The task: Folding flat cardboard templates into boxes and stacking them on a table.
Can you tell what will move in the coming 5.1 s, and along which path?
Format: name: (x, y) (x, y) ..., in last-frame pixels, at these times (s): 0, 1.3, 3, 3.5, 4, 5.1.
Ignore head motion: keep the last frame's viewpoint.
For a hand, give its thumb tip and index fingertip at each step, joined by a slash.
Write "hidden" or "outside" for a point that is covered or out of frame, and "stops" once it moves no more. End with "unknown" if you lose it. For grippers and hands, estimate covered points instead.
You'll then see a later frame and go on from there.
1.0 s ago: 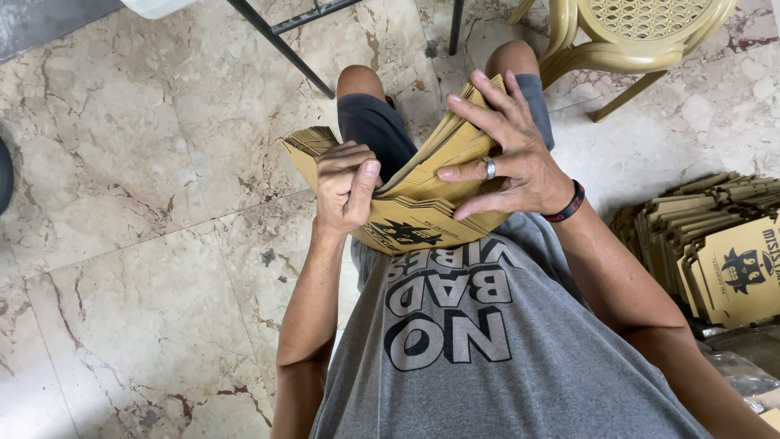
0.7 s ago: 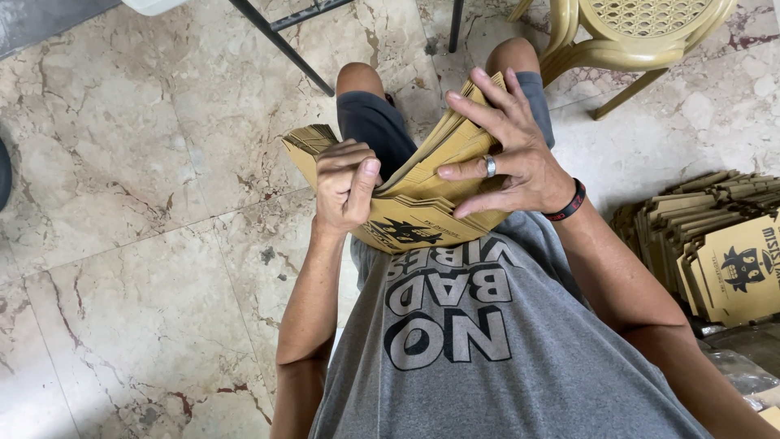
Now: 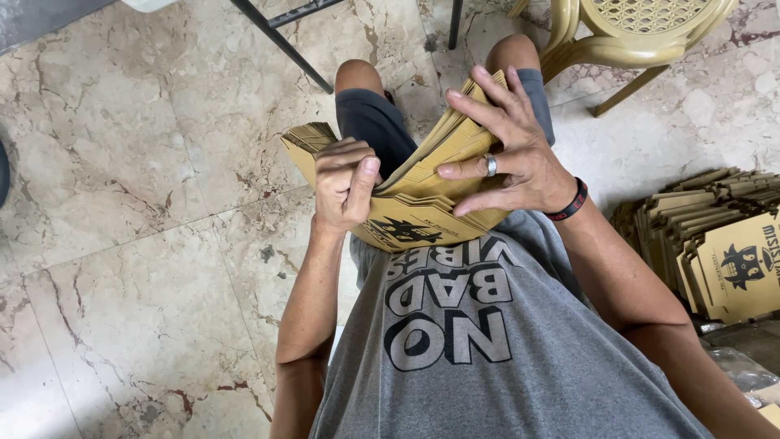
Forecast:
stack of printed cardboard box templates: (408, 191) (416, 176) (406, 166) (406, 166) (418, 165) (457, 132)
left hand: (375, 157)/(370, 189) (447, 76)/(424, 115) unknown
right hand: (449, 211)/(438, 169) (482, 128)/(498, 125) outside (694, 279)/(674, 278) (575, 136)/(573, 130) (614, 132)/(619, 100)

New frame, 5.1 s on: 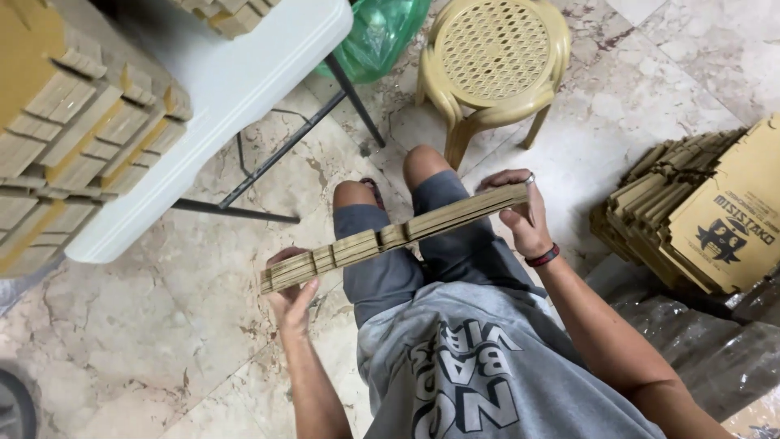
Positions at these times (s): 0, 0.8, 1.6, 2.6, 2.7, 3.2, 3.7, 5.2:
stack of printed cardboard box templates: (396, 238) (480, 81) (491, 56) (486, 46) stops
left hand: (317, 280)/(289, 247) (402, 42)/(385, 44) (421, 29)/(397, 37) (409, 70)/(398, 61) (409, 70)/(398, 61) (417, 100)/(393, 71) (415, 109)/(409, 92) (359, 224)/(339, 200)
right hand: (504, 207)/(498, 178) (584, 60)/(590, 52) (577, 25)/(586, 35) (577, 50)/(570, 58) (578, 50)/(570, 58) (574, 95)/(579, 84) (574, 100)/(571, 96) (687, 244)/(671, 253)

